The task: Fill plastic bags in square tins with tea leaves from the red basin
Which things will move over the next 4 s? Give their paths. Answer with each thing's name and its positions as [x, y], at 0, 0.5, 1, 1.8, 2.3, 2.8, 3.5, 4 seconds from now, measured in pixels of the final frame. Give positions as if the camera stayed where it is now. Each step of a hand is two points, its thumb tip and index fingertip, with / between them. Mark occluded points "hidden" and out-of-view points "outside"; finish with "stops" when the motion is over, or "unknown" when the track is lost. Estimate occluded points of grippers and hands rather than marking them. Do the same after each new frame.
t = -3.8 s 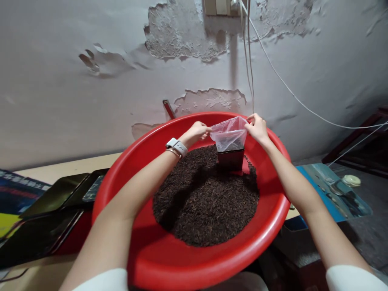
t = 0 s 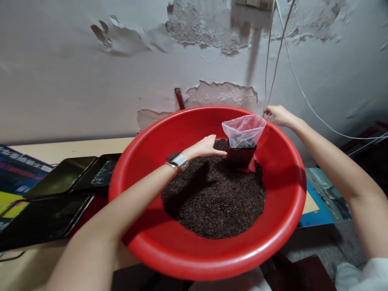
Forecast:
clear plastic bag: [244, 131] [246, 131] [246, 140] [240, 141] [237, 140] [244, 142] hidden hidden
black square tin lid: hidden hidden hidden hidden hidden [316, 171] [243, 138] [242, 142]
left hand: [226, 154]/[219, 138] [248, 142]/[249, 132] unknown

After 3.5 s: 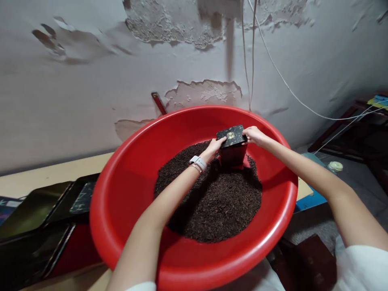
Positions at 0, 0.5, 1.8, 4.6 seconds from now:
red square tea tin: [233, 154] [233, 154] [358, 94] hidden
black square tin lid: [232, 136] [232, 139] outside hidden
red square tea tin: [42, 259] [42, 259] hidden [44, 174]
left hand: [227, 136]/[228, 140] [222, 129]/[223, 134] [216, 172]/[213, 166] [106, 133]/[77, 114]
right hand: [242, 134]/[242, 133] [241, 126]/[238, 133] [373, 119]/outside [263, 128]/[252, 129]

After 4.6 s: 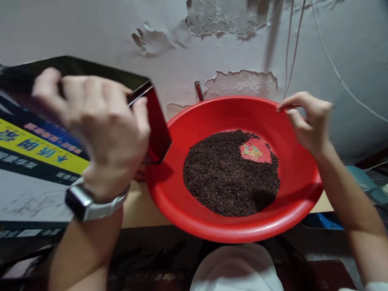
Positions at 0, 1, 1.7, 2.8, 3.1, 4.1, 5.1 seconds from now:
red square tea tin: [130, 113] [263, 146] [263, 143] [261, 145] [261, 145] [260, 148] [260, 148]
black square tin lid: hidden [260, 131] [378, 157] hidden hidden hidden hidden
left hand: [163, 96]/[149, 82] [250, 145]/[251, 140] [240, 154]/[241, 150] [248, 150]/[257, 137] [245, 155]/[257, 140] [252, 123]/[250, 126] [256, 143]/[260, 126]
right hand: [291, 113]/[279, 113] [256, 137]/[260, 139] outside [266, 135]/[264, 135] [260, 133]/[258, 135] [272, 132]/[265, 130] [269, 141]/[269, 128]

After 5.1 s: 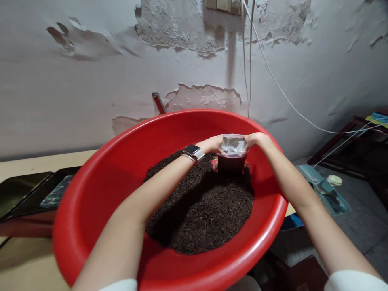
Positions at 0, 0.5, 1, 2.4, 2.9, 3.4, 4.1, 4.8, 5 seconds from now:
clear plastic bag: [232, 145] [231, 147] [232, 147] [229, 151] [227, 154] [225, 157] [228, 152] stops
left hand: [227, 157]/[229, 139] [225, 155]/[231, 144] [220, 145]/[219, 145] [228, 163]/[222, 142] [212, 174]/[212, 153] [183, 169]/[185, 170] [184, 175]/[185, 169] [182, 172]/[180, 166] [183, 173]/[181, 166]
right hand: [239, 153]/[238, 141] [240, 155]/[241, 144] [240, 153]/[241, 142] [242, 144]/[230, 153] unknown

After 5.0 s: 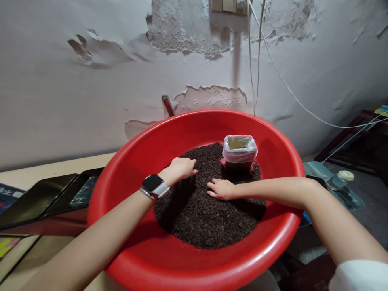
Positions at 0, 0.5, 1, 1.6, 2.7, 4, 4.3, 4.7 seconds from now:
left hand: [196, 170]/[194, 164] [200, 182]/[201, 176] [195, 177]/[196, 170] [201, 187]/[203, 180] [198, 198]/[207, 185] stops
right hand: [206, 194]/[208, 189] [200, 181]/[203, 178] [230, 141]/[231, 143] [214, 158]/[215, 155] [215, 192]/[217, 189] [216, 218]/[211, 201] [214, 215]/[212, 201] [211, 212]/[211, 199]

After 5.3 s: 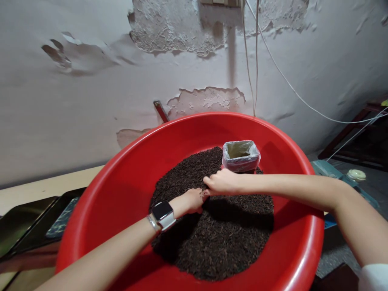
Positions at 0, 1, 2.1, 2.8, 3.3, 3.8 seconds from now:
red square tea tin: [241, 166] [241, 166] [229, 170] [242, 180] [234, 172] [234, 177]
clear plastic bag: [241, 155] [241, 155] [231, 161] [247, 175] [236, 165] [232, 172]
left hand: [198, 211]/[208, 197] [201, 208]/[207, 192] [220, 186]/[227, 180] [226, 195]/[228, 197] [222, 187]/[223, 189] [220, 184]/[221, 188]

